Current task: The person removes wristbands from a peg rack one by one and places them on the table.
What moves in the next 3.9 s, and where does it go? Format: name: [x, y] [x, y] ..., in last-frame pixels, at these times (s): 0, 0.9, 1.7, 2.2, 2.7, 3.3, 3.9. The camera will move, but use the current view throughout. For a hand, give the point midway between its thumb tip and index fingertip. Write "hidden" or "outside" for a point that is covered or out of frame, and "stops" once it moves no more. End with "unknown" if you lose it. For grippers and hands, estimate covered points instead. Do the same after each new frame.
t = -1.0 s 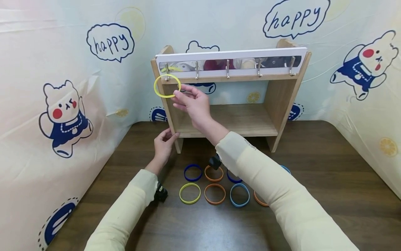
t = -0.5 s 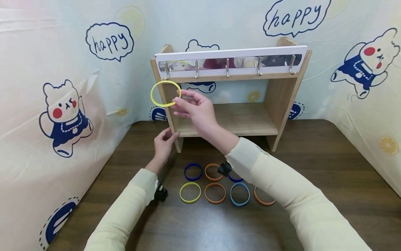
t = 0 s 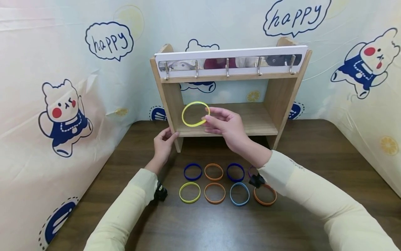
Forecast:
yellow wristband: [195, 114] [250, 143] [276, 165] [291, 179] [294, 191] stops
right hand: [200, 113] [255, 142] [281, 164] [297, 178] [300, 187] [301, 190] [299, 191]

